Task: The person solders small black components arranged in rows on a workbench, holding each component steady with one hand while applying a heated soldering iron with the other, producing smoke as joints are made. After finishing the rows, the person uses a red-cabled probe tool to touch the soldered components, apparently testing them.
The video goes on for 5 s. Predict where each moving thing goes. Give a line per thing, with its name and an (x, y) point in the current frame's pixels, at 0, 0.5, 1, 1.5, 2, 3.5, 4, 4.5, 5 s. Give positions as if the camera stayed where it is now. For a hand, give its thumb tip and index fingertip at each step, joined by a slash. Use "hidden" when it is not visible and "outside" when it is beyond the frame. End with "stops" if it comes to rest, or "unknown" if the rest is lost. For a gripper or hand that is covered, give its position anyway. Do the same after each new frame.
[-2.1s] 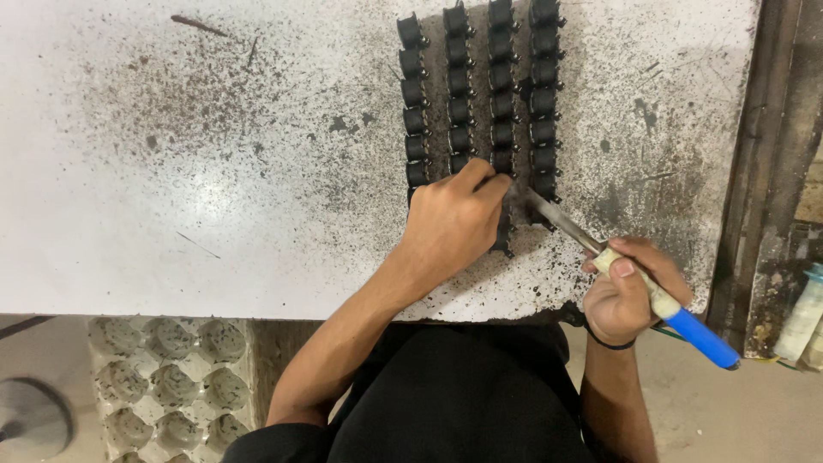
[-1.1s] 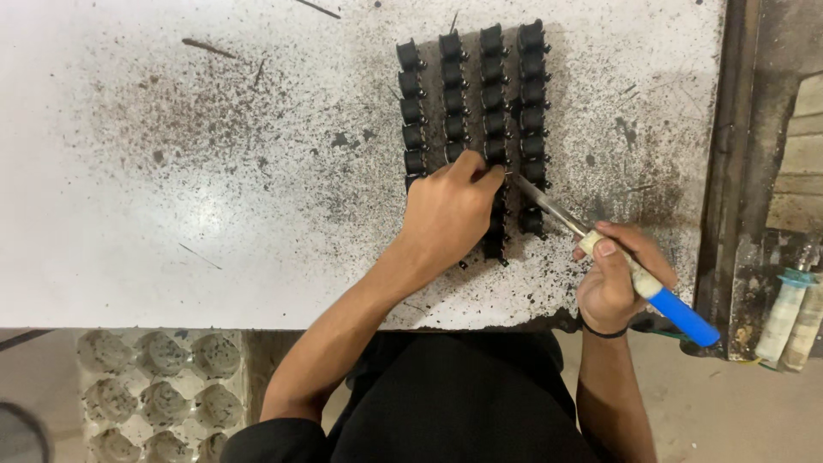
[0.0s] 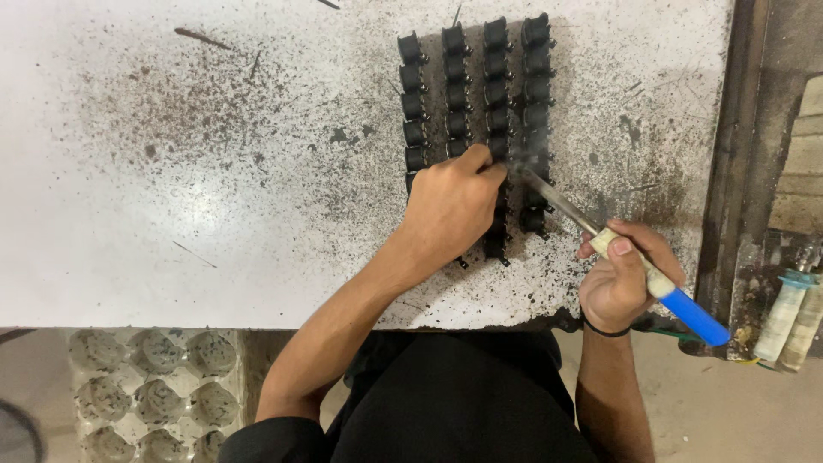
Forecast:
soldering iron with blue and cream handle: (622, 255) (622, 257) (634, 234) (625, 227) (630, 225) (624, 195) (633, 190) (629, 189) (682, 180)
left hand: (485, 187)/(495, 178) (481, 188)/(495, 171) (484, 146)/(515, 122) (484, 161)/(502, 145) (495, 162)/(500, 156) (479, 136)/(497, 117) (491, 134)/(495, 126) (487, 128)/(492, 126) (503, 118)/(511, 108)
right hand: (623, 242)/(616, 231) (618, 243)/(611, 229) (633, 221)/(630, 207) (622, 212)/(613, 198) (631, 207)/(617, 198) (620, 175)/(610, 165) (624, 166)/(612, 155) (626, 171)/(617, 158) (668, 157)/(655, 145)

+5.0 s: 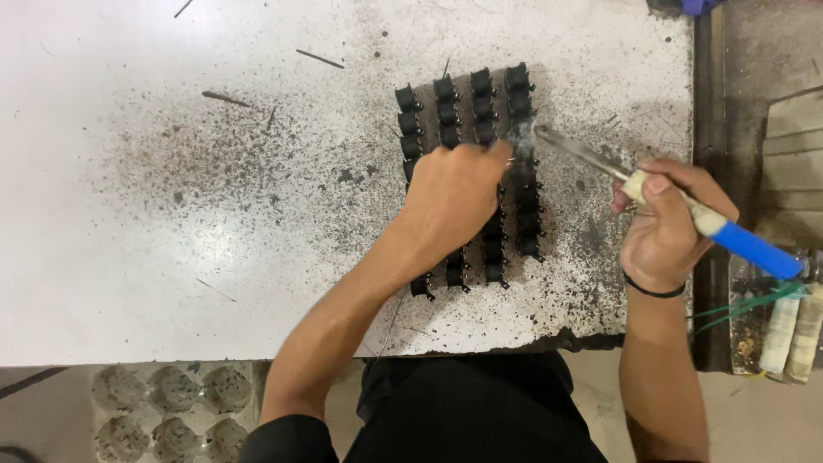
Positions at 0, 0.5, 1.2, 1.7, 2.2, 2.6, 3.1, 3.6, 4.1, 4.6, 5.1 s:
soldering iron with blue and cream handle: (664, 201) (614, 185) (615, 184) (620, 176) (629, 179) (621, 180) (613, 179) (638, 158) (611, 157) stops
left hand: (493, 153)/(500, 145) (474, 136)/(490, 117) (484, 137)/(487, 131) (481, 140)/(485, 134) (477, 140)/(486, 135) (480, 136)/(484, 133) (482, 132)/(483, 130) (496, 96)/(507, 92) (470, 113)/(482, 102) (476, 108)/(478, 109) (477, 108)/(479, 110)
right hand: (648, 181)/(636, 171) (600, 167)/(592, 158) (606, 165)/(597, 155) (610, 153)/(599, 149) (612, 158)/(602, 150) (606, 159)/(598, 150) (604, 157)/(596, 148) (619, 134)/(612, 124) (594, 133)/(586, 123) stops

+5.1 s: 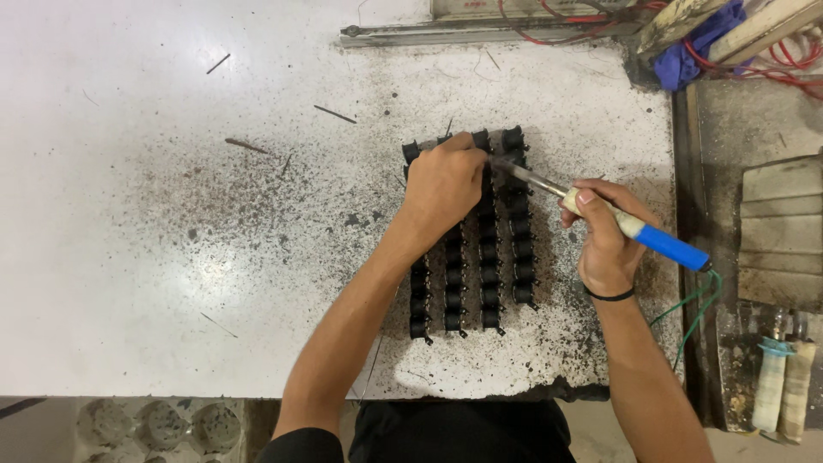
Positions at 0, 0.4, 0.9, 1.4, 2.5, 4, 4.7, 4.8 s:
soldering iron with blue and cream handle: (602, 213) (621, 209) (597, 191) (602, 194) (603, 194) (630, 184) (635, 188) (634, 190)
left hand: (478, 164)/(479, 165) (485, 161)/(488, 147) (467, 140)/(485, 124) (474, 145)/(484, 137) (475, 142)/(476, 146) (507, 134)/(518, 128) (509, 141)/(506, 145) (509, 141)/(508, 143)
right hand: (588, 192)/(580, 183) (603, 185)/(595, 173) (582, 170)/(576, 160) (587, 169)/(579, 162) (586, 170)/(577, 162) (615, 160)/(609, 153) (622, 166)/(613, 163) (623, 167)/(614, 163)

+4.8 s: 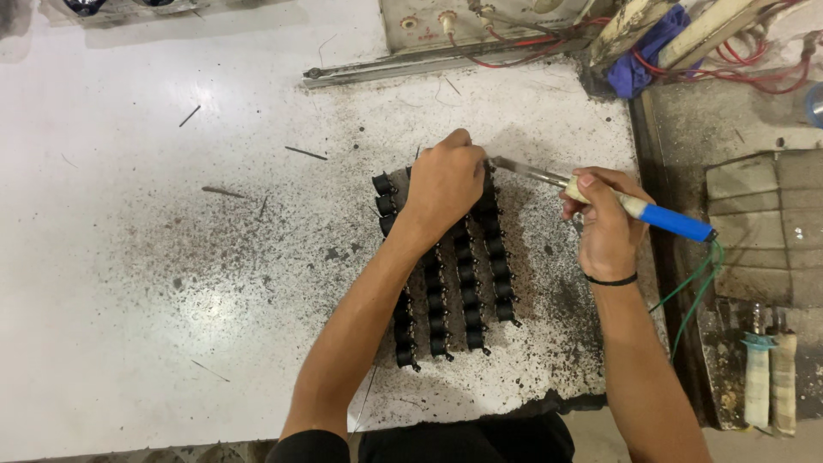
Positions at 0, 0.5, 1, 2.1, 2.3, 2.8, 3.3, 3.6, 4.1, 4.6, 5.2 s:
soldering iron with blue and cream handle: (603, 198) (598, 197) (625, 207) (605, 220) (611, 220) (607, 219) (612, 246) (605, 250) (609, 247) (609, 249) (619, 276)
left hand: (479, 161)/(478, 163) (478, 156)/(480, 155) (474, 155)/(473, 150) (483, 181)/(486, 179) (482, 180)/(487, 178) (481, 180)/(484, 177) (476, 200)/(483, 187) (480, 206)/(488, 197) (485, 205)/(487, 201) (482, 203)/(486, 200) (477, 216)/(483, 206)
right hand: (589, 177)/(581, 173) (581, 178)/(574, 170) (604, 189)/(596, 179) (590, 198)/(581, 192) (594, 200)/(584, 193) (592, 199)/(583, 191) (605, 227)/(597, 218) (593, 231)/(584, 221) (595, 226)/(586, 220) (596, 227)/(589, 218) (613, 255)/(606, 245)

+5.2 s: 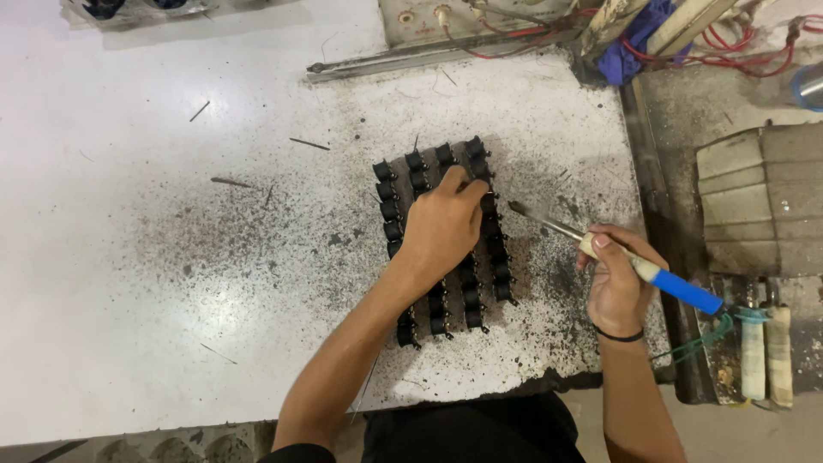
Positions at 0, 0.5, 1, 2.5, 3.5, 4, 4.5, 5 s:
soldering iron with blue and cream handle: (615, 256) (605, 253) (612, 256) (605, 277) (613, 272) (608, 270) (612, 293) (611, 294)
left hand: (475, 201)/(480, 191) (485, 210)/(490, 205) (485, 214)/(489, 209) (484, 232)/(490, 225) (485, 234)/(492, 227) (488, 226)/(489, 219) (486, 253)/(495, 243) (490, 252)/(496, 246)
right hand: (608, 235)/(601, 226) (591, 235)/(581, 227) (597, 236)/(588, 228) (593, 259)/(585, 248) (606, 254)/(596, 245) (603, 255)/(595, 246) (603, 276)/(597, 266) (604, 278)/(595, 269)

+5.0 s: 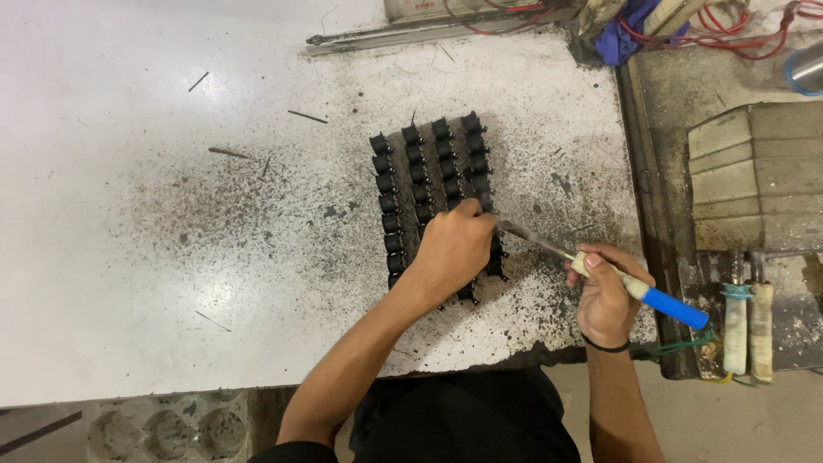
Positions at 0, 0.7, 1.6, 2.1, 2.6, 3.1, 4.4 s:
soldering iron with blue and cream handle: (602, 273) (605, 276) (605, 302) (603, 301) (604, 301) (613, 300) (609, 328)
left hand: (484, 230)/(490, 224) (484, 232)/(490, 226) (484, 253)/(493, 243) (489, 258)/(493, 247) (482, 256)/(493, 244) (491, 248)/(492, 239) (493, 277)/(497, 267)
right hand: (595, 256)/(587, 248) (601, 260)/(594, 251) (600, 289)/(592, 278) (598, 290)/(590, 279) (606, 290)/(598, 279) (614, 290)/(604, 277) (609, 314)/(599, 304)

